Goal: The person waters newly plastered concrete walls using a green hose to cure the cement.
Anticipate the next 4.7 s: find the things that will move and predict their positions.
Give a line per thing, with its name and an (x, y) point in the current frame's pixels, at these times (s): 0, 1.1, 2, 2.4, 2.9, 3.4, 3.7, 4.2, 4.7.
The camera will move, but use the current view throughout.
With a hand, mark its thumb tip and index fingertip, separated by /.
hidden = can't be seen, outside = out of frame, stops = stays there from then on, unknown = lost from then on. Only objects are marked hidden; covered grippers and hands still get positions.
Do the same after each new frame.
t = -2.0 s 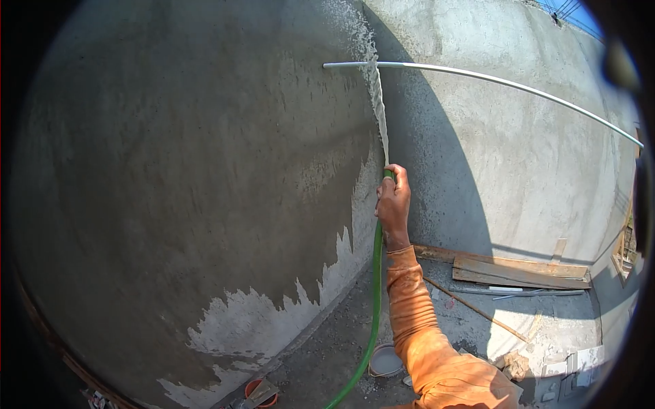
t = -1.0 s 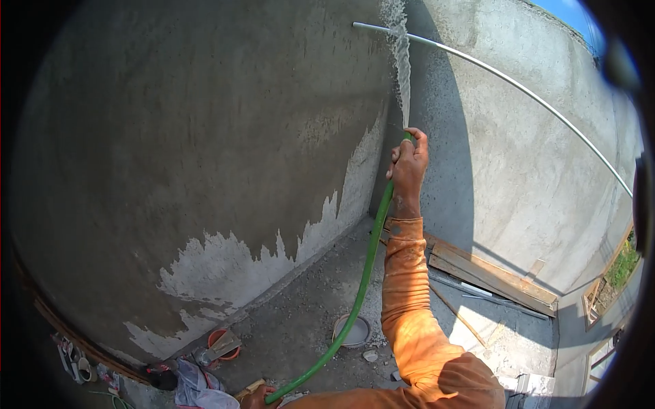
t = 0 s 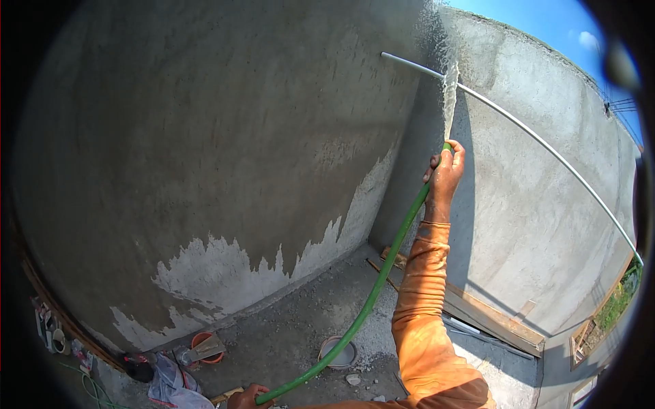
green garden hose: (380, 281) (363, 247) (287, 226) (297, 261) (352, 285) (354, 286) (343, 291) (327, 292) (320, 279)
left hand: (270, 400)/(267, 391) (259, 403)/(255, 397) outside/(239, 401) outside/(238, 407) (274, 392)/(270, 385) (350, 311)/(352, 316) (340, 308)/(343, 314) (322, 247)/(326, 248) (308, 316)/(316, 314)
right hand: (446, 151)/(445, 141) (420, 80)/(416, 69) (305, 19)/(301, 10) (294, 75)/(291, 67) (394, 182)/(393, 174) (367, 231)/(364, 225) (364, 237)/(352, 238) (328, 305)/(326, 306) (325, 283)/(322, 269)

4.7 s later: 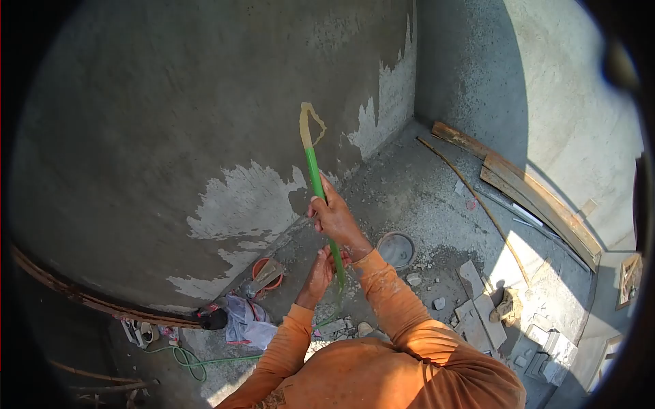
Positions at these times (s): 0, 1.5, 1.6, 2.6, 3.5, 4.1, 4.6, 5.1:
green garden hose: (318, 192) (254, 247) (233, 245) (235, 127) (284, 224) (284, 196) (337, 196) (322, 202)
left hand: (313, 242)/(330, 233) (230, 165)/(228, 153) (188, 147)/(188, 134) unknown
right hand: (315, 202)/(314, 181) (262, 261)/(261, 253) (248, 262)/(248, 251) unknown

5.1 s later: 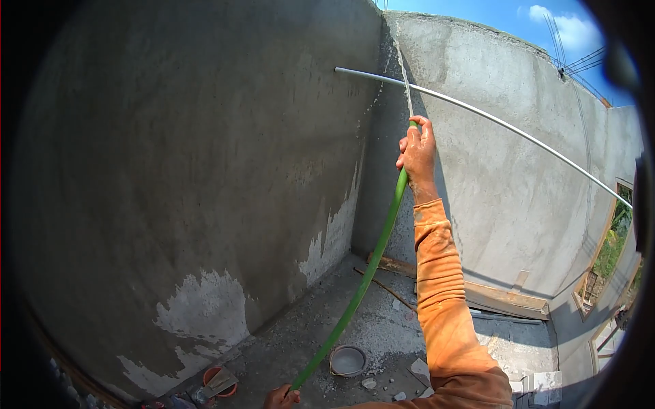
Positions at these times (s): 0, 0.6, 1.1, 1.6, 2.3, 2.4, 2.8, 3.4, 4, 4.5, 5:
green garden hose: (376, 258) (385, 247) (388, 245) (404, 249) (442, 264) (444, 262) (435, 252) (473, 264) (476, 264) (491, 263) (505, 271)
left hand: (298, 391)/(297, 396) (298, 382)/(297, 382) (302, 385)/(298, 385) (311, 384)/(306, 386) (335, 378)/(334, 378) (336, 377)/(335, 378) (332, 374)/(329, 377) (359, 366)/(355, 369) (362, 369)/(359, 371) (375, 363)/(370, 368) (396, 358)/(392, 359)
right hand: (414, 128)/(410, 122) (428, 105)/(425, 100) (424, 103)/(420, 98) (450, 111)/(446, 105) (499, 142)/(496, 135) (494, 142)/(491, 135) (470, 136)/(467, 130) (529, 162)/(528, 155) (520, 157)/(518, 150) (542, 163)/(540, 156) (567, 174)/(567, 167)

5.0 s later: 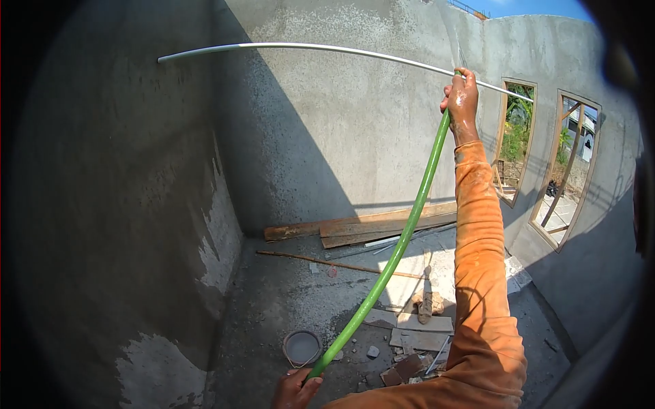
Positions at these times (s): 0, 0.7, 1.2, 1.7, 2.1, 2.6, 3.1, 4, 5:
green garden hose: (406, 233) (398, 237) (344, 240) (296, 242) (304, 235) (386, 226) (412, 238) (342, 254) (375, 254)
left hand: (320, 378)/(319, 377) (317, 383)/(315, 383) (297, 395)/(297, 388) (287, 402)/(287, 401) (292, 398)/(291, 400) (310, 378)/(309, 381) (323, 373)/(321, 372) (302, 407)/(296, 404) (292, 393)/(288, 394)
right hand: (456, 78)/(453, 70) (435, 70)/(432, 62) (362, 57)/(358, 51) (282, 52)/(276, 47) (290, 49)/(285, 44) (426, 72)/(423, 65) (460, 91)/(458, 83) (371, 86)/(367, 77) (424, 129)/(421, 122)

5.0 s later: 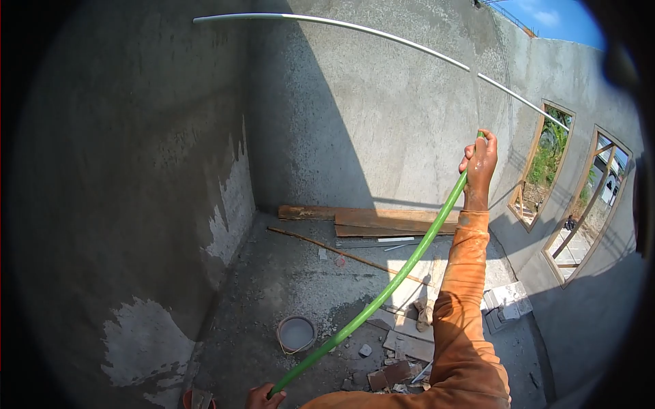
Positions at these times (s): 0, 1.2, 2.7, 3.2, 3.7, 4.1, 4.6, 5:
green garden hose: (407, 266) (392, 266) hidden hidden hidden (437, 303) (433, 308) (431, 314)
left hand: (285, 392)/(280, 392) (267, 395)/(262, 396) unknown
right hand: (480, 138)/(477, 130) (458, 154)/(454, 144) unknown

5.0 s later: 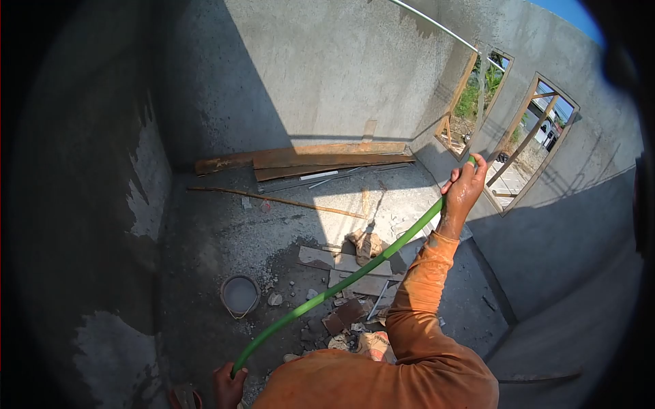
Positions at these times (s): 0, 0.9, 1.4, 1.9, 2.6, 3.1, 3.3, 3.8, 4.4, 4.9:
green garden hose: (366, 269) (366, 277) (366, 271) (362, 259) (345, 252) (320, 261) (306, 256) (280, 254) (283, 256) (232, 237)
left hand: (244, 370)/(241, 373) (230, 371)/(226, 378) (238, 372)/(233, 379) (238, 371)/(235, 377) (232, 374)/(229, 379) (230, 384)/(228, 389) (227, 387)/(225, 391) (227, 392)/(226, 396) (233, 390)/(229, 395) (234, 396)/(231, 400)
right hand: (470, 164)/(470, 155) (441, 188)/(441, 178) (438, 184)/(438, 175) (418, 165)/(418, 153) (411, 145)/(409, 133) (376, 132)/(373, 119) (349, 120)/(345, 106) (343, 99)/(340, 84) (350, 65)/(345, 50) (250, 11)/(243, 0)

